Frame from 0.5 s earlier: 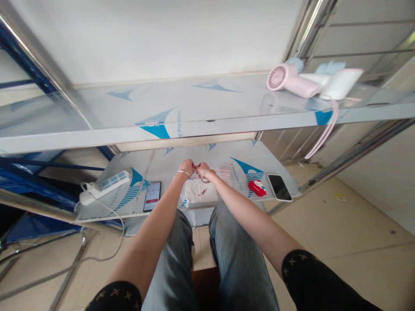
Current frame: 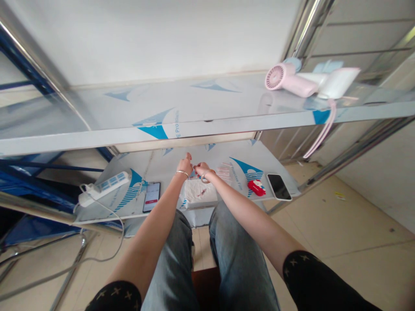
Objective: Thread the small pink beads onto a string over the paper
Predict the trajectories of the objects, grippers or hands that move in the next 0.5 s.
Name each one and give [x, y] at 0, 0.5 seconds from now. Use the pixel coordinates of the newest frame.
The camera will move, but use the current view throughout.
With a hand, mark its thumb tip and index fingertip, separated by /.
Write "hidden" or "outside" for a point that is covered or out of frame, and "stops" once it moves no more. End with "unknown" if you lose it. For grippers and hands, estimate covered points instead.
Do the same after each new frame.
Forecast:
left hand: [189, 166]/[190, 159] [190, 169]/[193, 171]

